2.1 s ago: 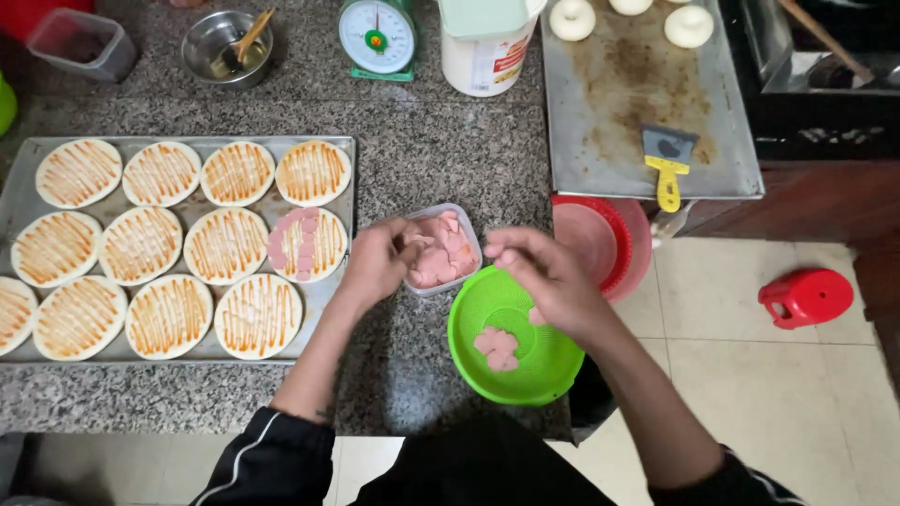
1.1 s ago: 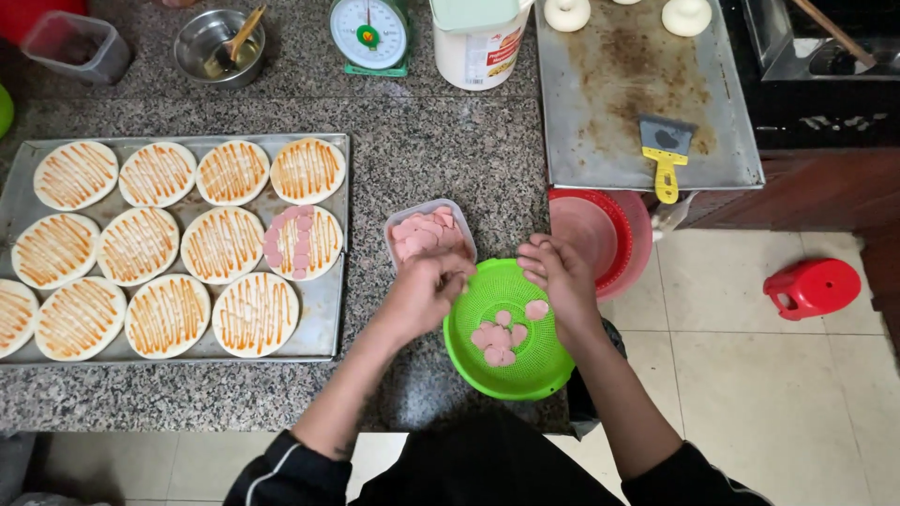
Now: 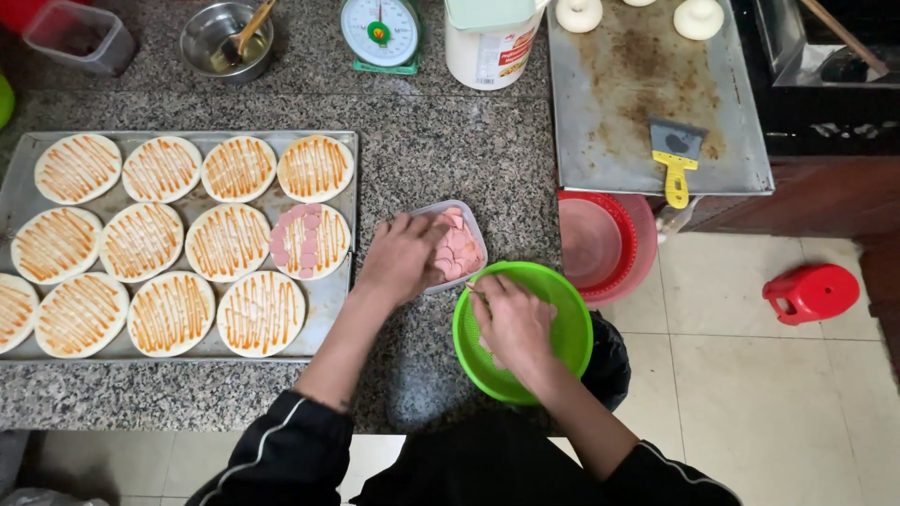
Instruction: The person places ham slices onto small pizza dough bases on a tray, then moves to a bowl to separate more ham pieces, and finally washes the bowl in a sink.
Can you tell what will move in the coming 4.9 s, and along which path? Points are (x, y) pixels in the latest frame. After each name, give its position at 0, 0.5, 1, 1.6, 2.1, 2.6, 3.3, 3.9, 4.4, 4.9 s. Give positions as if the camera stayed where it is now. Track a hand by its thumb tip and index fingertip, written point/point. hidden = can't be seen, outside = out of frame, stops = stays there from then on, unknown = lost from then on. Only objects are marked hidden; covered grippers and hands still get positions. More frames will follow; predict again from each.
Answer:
left hand: (442, 279)/(447, 231) (443, 255)/(443, 245) (485, 277)/(498, 255) (492, 324)/(502, 321) (496, 324)/(501, 325) (424, 263)/(422, 235) (439, 272)/(434, 242) (420, 237)/(430, 229) (502, 335)/(518, 322) (379, 240)/(382, 224)
right hand: (475, 295)/(477, 292) (484, 286)/(485, 301) (501, 277)/(494, 253) (516, 315)/(515, 305) (523, 298)/(512, 300) (448, 266)/(448, 255) (460, 247)/(458, 241) (475, 237)/(469, 235) (521, 306)/(519, 308) (426, 270)/(429, 260)

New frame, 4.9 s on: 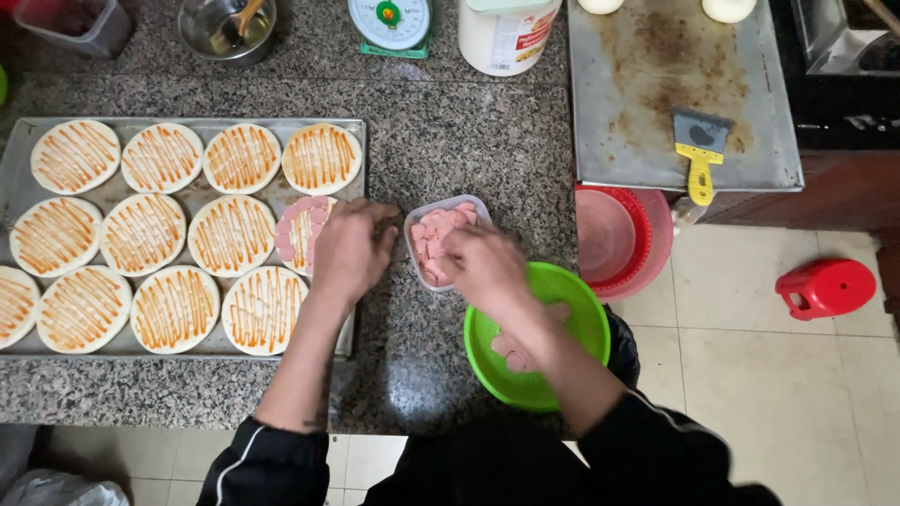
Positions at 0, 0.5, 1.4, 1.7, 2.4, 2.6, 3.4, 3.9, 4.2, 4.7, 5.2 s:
left hand: (392, 235)/(395, 218) (427, 233)/(427, 230) (436, 230)/(443, 219) (499, 300)/(515, 288) (517, 358)/(516, 360) (505, 367)/(516, 360) (388, 250)/(394, 239) (419, 239)/(417, 231) (425, 237)/(424, 235) (375, 228)/(376, 227) (505, 326)/(515, 321)
right hand: (440, 267)/(443, 256) (452, 233)/(445, 212) (478, 235)/(463, 211) (525, 285)/(515, 283) (530, 301)/(528, 290) (467, 247)/(461, 228) (468, 217)/(460, 215) (521, 341)/(505, 333) (480, 268)/(473, 259) (422, 249)/(429, 245) (532, 303)/(530, 302)

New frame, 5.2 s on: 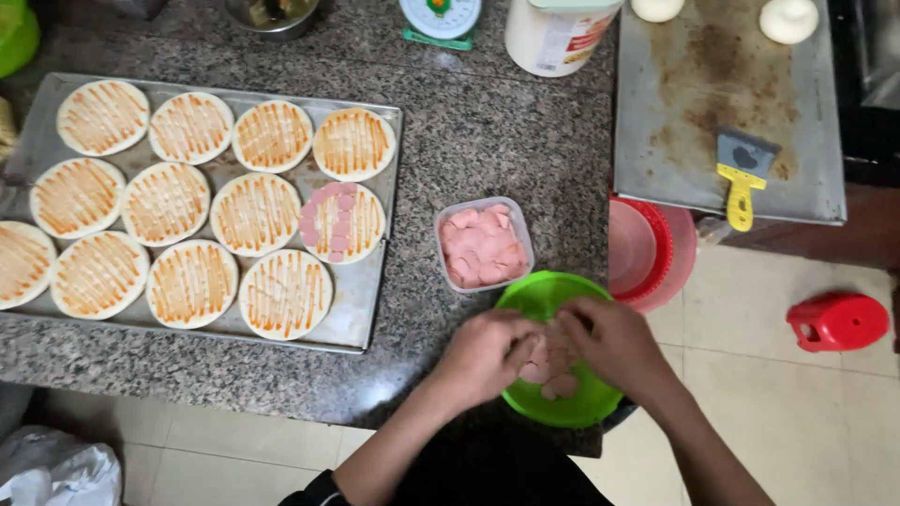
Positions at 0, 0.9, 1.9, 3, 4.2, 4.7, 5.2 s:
left hand: (535, 338)/(544, 334) (467, 265)/(461, 256) (471, 243)/(473, 239) (460, 258)/(462, 231) (460, 233)/(475, 223) (427, 223)/(437, 216) (438, 244)/(441, 240)
right hand: (561, 316)/(557, 313) (504, 256)/(506, 260) (559, 343)/(544, 339) (494, 256)/(487, 232) (524, 238)/(513, 217) (544, 331)/(537, 331) (453, 239)/(458, 231)

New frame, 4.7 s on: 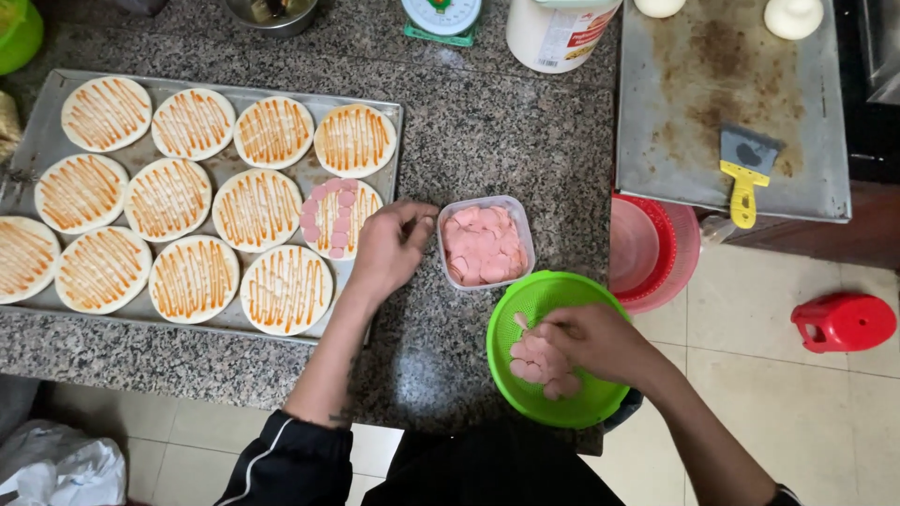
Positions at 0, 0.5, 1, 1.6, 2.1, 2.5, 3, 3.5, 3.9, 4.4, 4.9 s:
left hand: (427, 221)/(437, 213) (438, 241)/(442, 238) (438, 244)/(441, 240) (423, 246)/(431, 240) (456, 244)/(454, 233) (459, 228)/(453, 229) (463, 234)/(464, 235) (475, 259)/(474, 235) (485, 244)/(476, 247) (481, 243)/(493, 233) (479, 240)/(487, 234)
right hand: (543, 329)/(537, 329) (453, 237)/(458, 229) (452, 234)/(450, 236) (455, 246)/(456, 247) (506, 229)/(494, 215) (498, 239)/(488, 226) (492, 241)/(483, 232) (510, 222)/(496, 214) (519, 227)/(505, 212) (525, 215)/(510, 209) (517, 222)/(505, 207)

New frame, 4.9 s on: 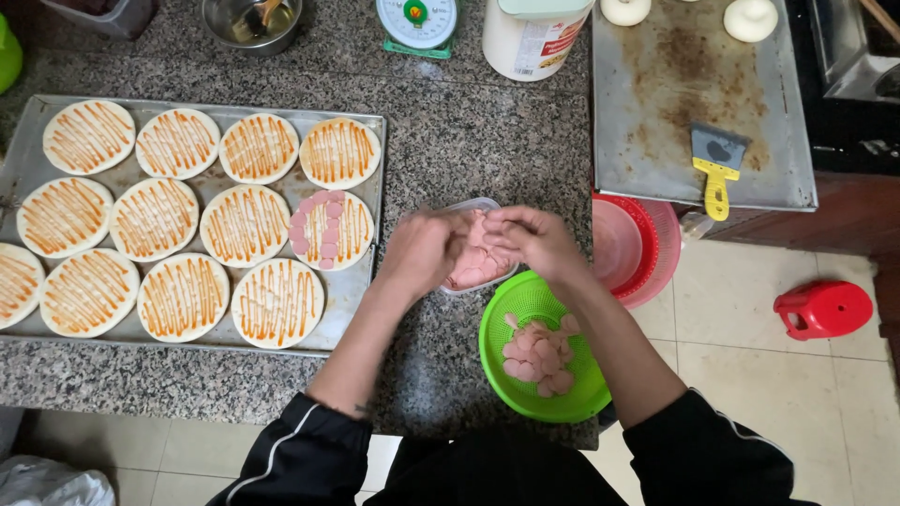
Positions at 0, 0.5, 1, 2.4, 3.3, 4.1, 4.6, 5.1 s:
green plastic colander: (551, 347) (551, 347) (551, 347) (549, 349) (604, 359) (702, 422) outside outside
left hand: (466, 245)/(474, 239) (448, 266)/(452, 248) (456, 236)/(458, 237) (470, 242)/(473, 241) (456, 220)/(473, 243) (572, 245)/(562, 267) outside outside
right hand: (501, 226)/(489, 213) (526, 229)/(513, 222) (563, 243)/(550, 236) (593, 317)/(599, 308) (653, 351)/(638, 343) (744, 459)/(733, 440) outside outside

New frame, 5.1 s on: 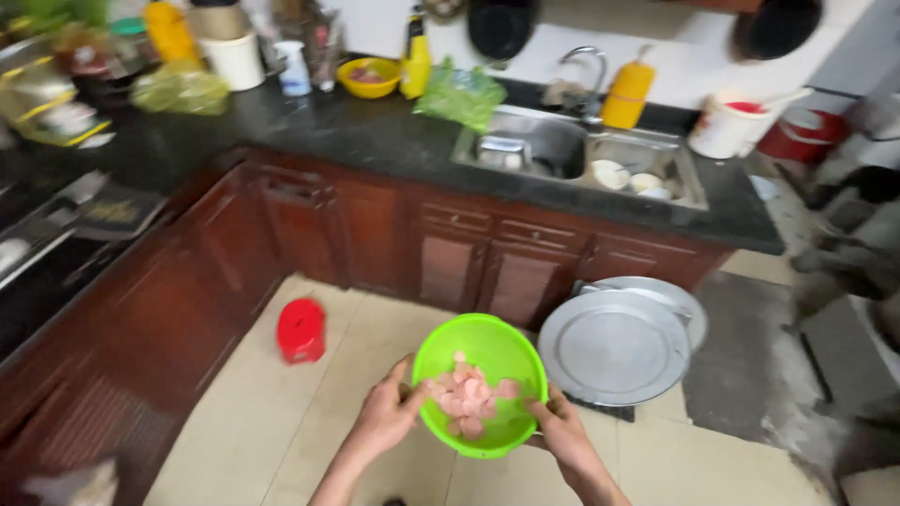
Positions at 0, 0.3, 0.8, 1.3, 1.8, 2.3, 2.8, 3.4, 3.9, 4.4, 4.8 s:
green plastic colander: (478, 385) (496, 277) (511, 174) (522, 113) (538, 116) (543, 107) (531, 112) (536, 114) (544, 119) (541, 145) (533, 142)
curved chrome faucet spout: (591, 59) (591, 59) (591, 59) (571, 60) (577, 68) (577, 68) (585, 64) stops
left hand: (428, 386)/(419, 358) (456, 274)/(456, 278) (479, 172)/(478, 177) (508, 113)/(499, 128) (528, 126)/(528, 135) (532, 115)/(531, 126) (528, 115)/(520, 130) (523, 118)/(523, 133) (534, 124)/(530, 135) (537, 143)/(534, 129) (540, 131)/(536, 140)
right hand: (526, 401)/(523, 384) (536, 281)/(532, 277) (577, 177)/(576, 181) (578, 65)/(585, 54) (582, 76)/(578, 61) (583, 75)/(576, 60) (618, 101)/(617, 101) (592, 133)/(590, 133) (584, 137)/(583, 137) (557, 167)/(556, 159) (552, 145)/(547, 144)

